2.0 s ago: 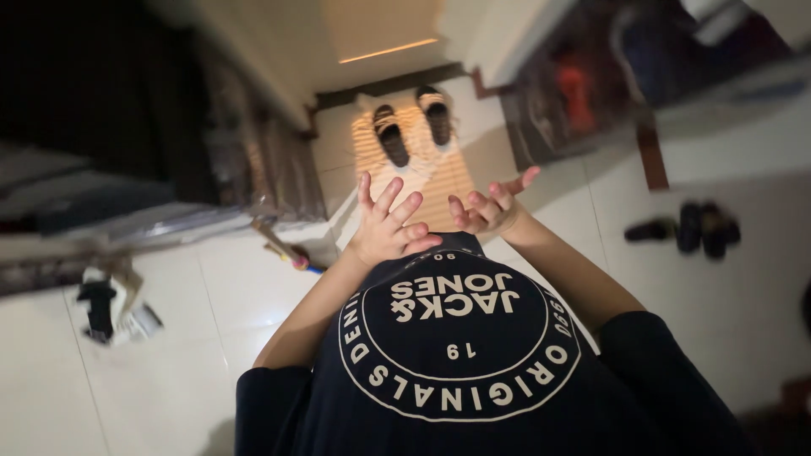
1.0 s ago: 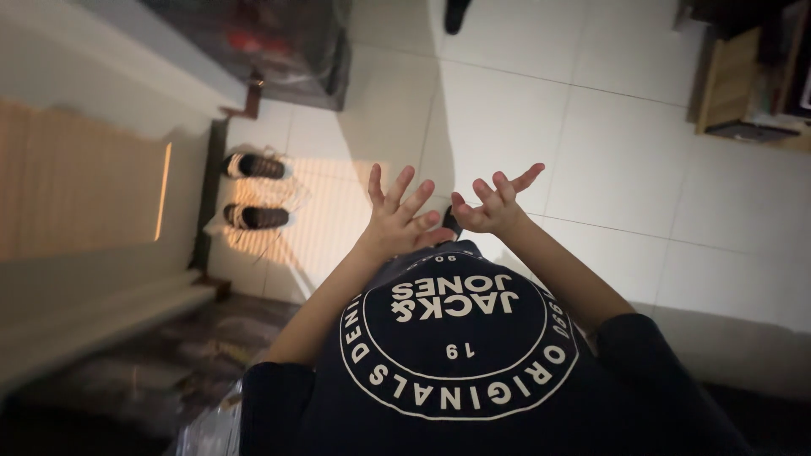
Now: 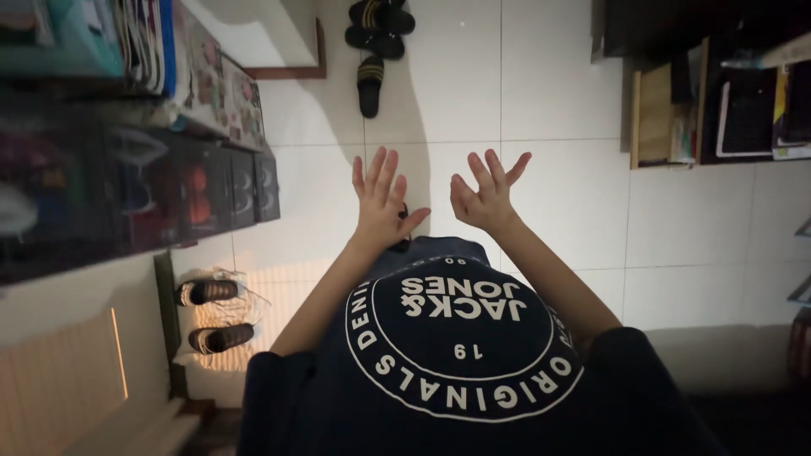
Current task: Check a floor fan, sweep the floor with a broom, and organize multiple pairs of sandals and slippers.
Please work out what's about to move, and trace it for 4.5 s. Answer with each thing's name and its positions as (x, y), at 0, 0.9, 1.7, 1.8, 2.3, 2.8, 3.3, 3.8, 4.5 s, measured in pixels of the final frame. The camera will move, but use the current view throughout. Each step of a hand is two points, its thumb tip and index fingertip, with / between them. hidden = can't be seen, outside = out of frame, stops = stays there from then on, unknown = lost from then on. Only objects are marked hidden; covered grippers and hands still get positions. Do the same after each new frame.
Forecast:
black slide with yellow stripes: (369, 86) (369, 86) (369, 86) (369, 86) (369, 86) (378, 93) (368, 63) (382, 63) (349, 105)
black slide with yellow stripes: (381, 16) (381, 16) (381, 16) (381, 16) (381, 16) (385, 17) outside outside (360, 11)
left hand: (432, 209)/(404, 174) (412, 30)/(375, 3) (391, 51)/(385, 68) (390, 56)/(385, 71) (383, 77)/(386, 80) (375, 91)/(375, 90) (368, 78)/(371, 66) (382, 71)/(393, 49) (354, 108)/(360, 86)
right hand: (456, 180)/(450, 172) (455, 20)/outside (431, 39)/(421, 13) (427, 46)/(419, 20) (399, 59)/(400, 59) (392, 42)/(389, 45) outside (420, 9)/(403, 18) (366, 21)/(350, 39)

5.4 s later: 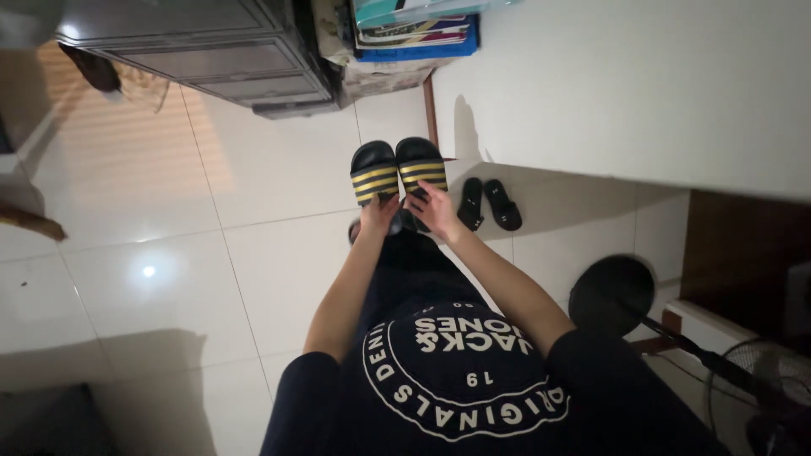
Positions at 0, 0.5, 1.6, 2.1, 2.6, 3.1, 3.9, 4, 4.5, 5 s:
black slide with yellow stripes: (375, 180) (371, 158) (388, 120) stops
black slide with yellow stripes: (422, 172) (408, 149) (414, 121) stops
left hand: (373, 189)/(383, 186) (374, 162)/(381, 158) (389, 142)/(385, 135) (403, 154)/(377, 133) (411, 162)/(402, 120) (438, 214)/(458, 179) (520, 303)/(540, 274) (521, 298)/(543, 270) (529, 280)/(549, 252) (493, 255)/(497, 234)
right hand: (430, 185)/(417, 180) (415, 154)/(405, 154) (402, 137)/(400, 132) (403, 154)/(412, 128) (410, 157)/(416, 120) (437, 201)/(462, 181) (518, 311)/(549, 300) (521, 309)/(553, 298) (535, 294)/(557, 277) (526, 267)/(535, 250)

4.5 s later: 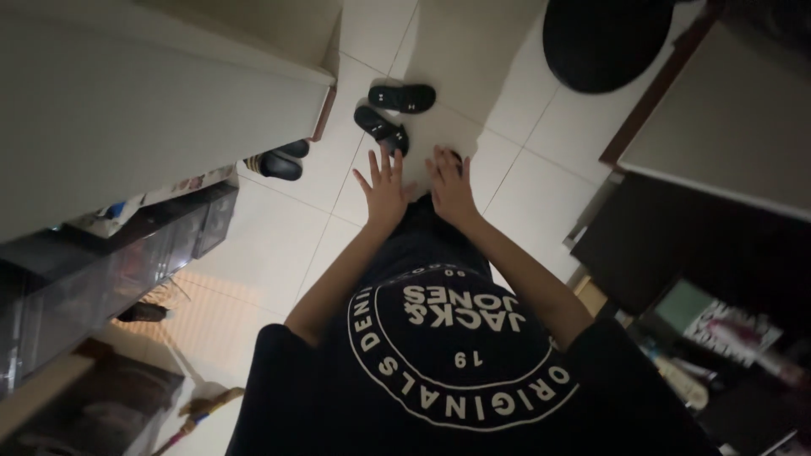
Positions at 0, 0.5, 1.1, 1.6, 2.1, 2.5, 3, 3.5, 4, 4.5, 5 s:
black Under Armour slide: (381, 129) (381, 129) (381, 129) (392, 129) (399, 136) (402, 147) (358, 167) (289, 240) (262, 239) (257, 217) (266, 216)
black Under Armour slide: (402, 98) (402, 98) (402, 98) (418, 96) (442, 105) (458, 87) (388, 128) (314, 193) (285, 193) (275, 176) (286, 181)
left hand: (416, 184)/(396, 149) (419, 164)/(403, 146) (403, 142)/(397, 129) (406, 143)/(398, 140) (404, 137)/(397, 139) (393, 144)/(397, 148) (358, 195)/(364, 177) (285, 270)/(291, 254) (246, 273)/(253, 259) (228, 251)/(237, 238) (231, 251)/(240, 238)
right hand: (434, 189)/(428, 158) (447, 146)/(436, 125) (424, 114)/(417, 105) (426, 110)/(424, 106) (436, 115)/(441, 108) (458, 85)/(454, 93) (396, 129)/(395, 140) (308, 201)/(311, 210) (275, 206)/(277, 212) (254, 190)/(260, 202) (257, 194)/(260, 206)

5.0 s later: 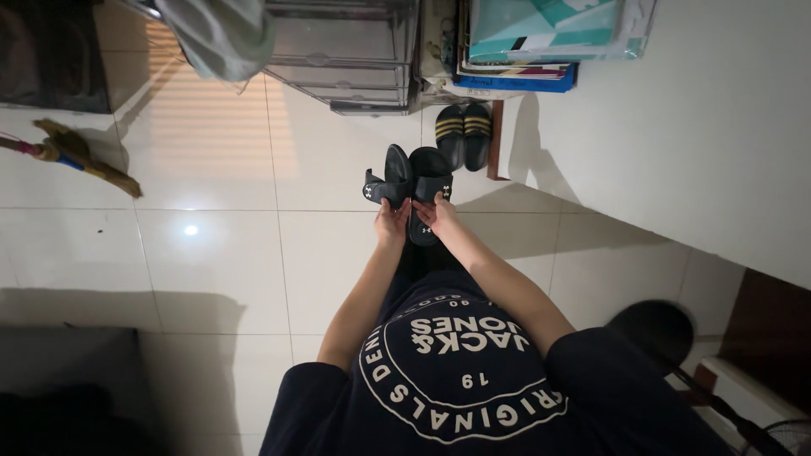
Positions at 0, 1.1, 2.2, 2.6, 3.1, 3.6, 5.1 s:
black Under Armour slide: (392, 181) (374, 152) stops
black Under Armour slide: (431, 185) (403, 142) stops
left hand: (382, 195)/(394, 195) (403, 177)/(404, 174) (299, 244)/(239, 231) (221, 282)/(158, 272) (174, 254)/(111, 240) (113, 168)/(44, 149) (142, 65)/(115, 37)
right hand: (437, 189)/(425, 193) (416, 184)/(410, 185) (303, 241)/(266, 220) (210, 290)/(165, 270) (176, 257)/(121, 234) (110, 168)/(44, 123) (154, 33)/outside

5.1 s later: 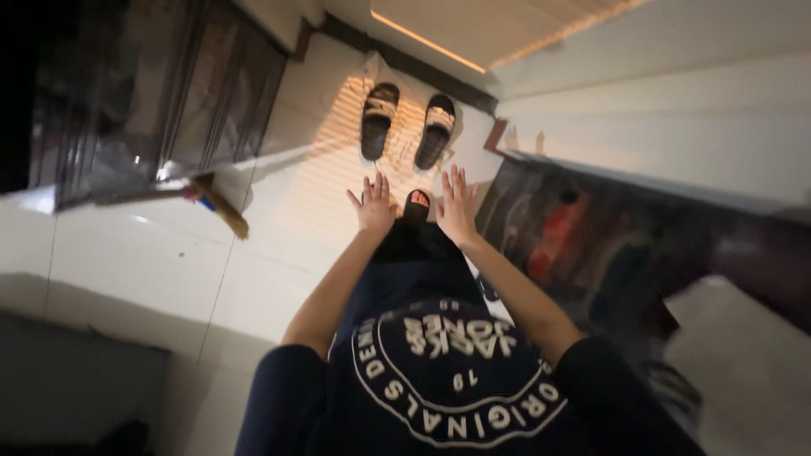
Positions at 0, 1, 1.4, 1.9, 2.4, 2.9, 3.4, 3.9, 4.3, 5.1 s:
black slide with gray logo strap: (378, 122) (378, 122) (389, 113) (386, 141) (400, 205) (420, 276) (440, 320) (441, 321) (440, 306) (462, 264)
black slide with white patterned strap: (435, 132) (435, 132) (446, 125) (438, 140) (449, 213) (459, 285) (468, 326) (461, 327) (455, 313) (503, 309)
left hand: (396, 205)/(383, 174) (399, 110)/(402, 94) (396, 113)/(400, 101) (394, 152)/(399, 130) (404, 224)/(417, 205) (425, 300)/(443, 288) (446, 350)/(469, 342) (449, 356)/(474, 342) (455, 341)/(478, 327) (466, 328)/(480, 319)
right hand: (437, 204)/(444, 169) (459, 137)/(457, 108) (448, 139)/(450, 109) (428, 163)/(430, 128) (441, 239)/(444, 205) (453, 322)/(466, 296) (480, 365)/(493, 348) (486, 367)/(493, 348) (484, 348)/(490, 331) (469, 349)/(486, 322)

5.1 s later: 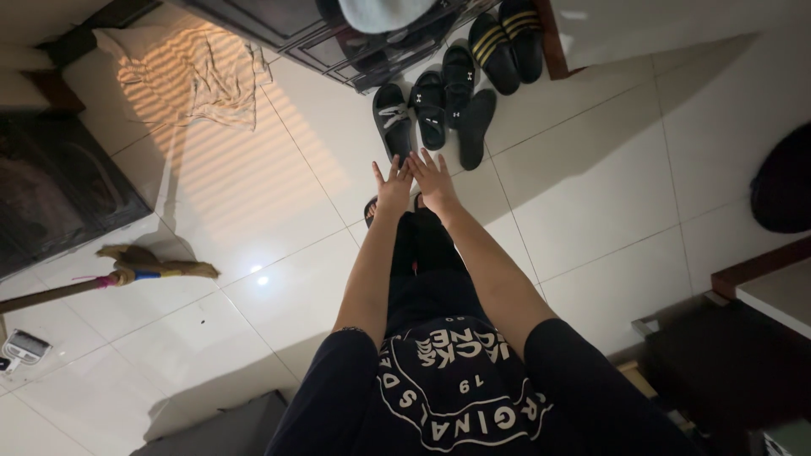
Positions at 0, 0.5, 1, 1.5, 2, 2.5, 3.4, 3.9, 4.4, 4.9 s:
black slide with gray logo strap: (394, 122) (394, 122) (394, 122) (394, 122) (394, 122) (394, 122) (387, 120) (397, 136) (383, 140) (391, 141)
black slide with white patterned strap: (475, 128) (475, 128) (475, 128) (475, 128) (475, 128) (475, 128) (414, 119) (419, 119) (410, 132) (415, 131)
left hand: (404, 182)/(411, 160) (407, 220)/(405, 186) (436, 240)/(430, 204) (508, 211)/(519, 178) (524, 177)/(522, 148) (494, 138)/(505, 116) (393, 130)/(391, 106) (391, 125)/(392, 108) (380, 138)/(381, 117) (391, 139)/(386, 119)
right hand: (422, 200)/(408, 156) (423, 222)/(408, 183) (448, 239)/(437, 210) (526, 214)/(529, 179) (529, 173)/(535, 137) (504, 144)/(506, 113) (413, 112)/(406, 101) (428, 125)/(407, 100) (416, 135)/(396, 110) (418, 133)/(401, 110)

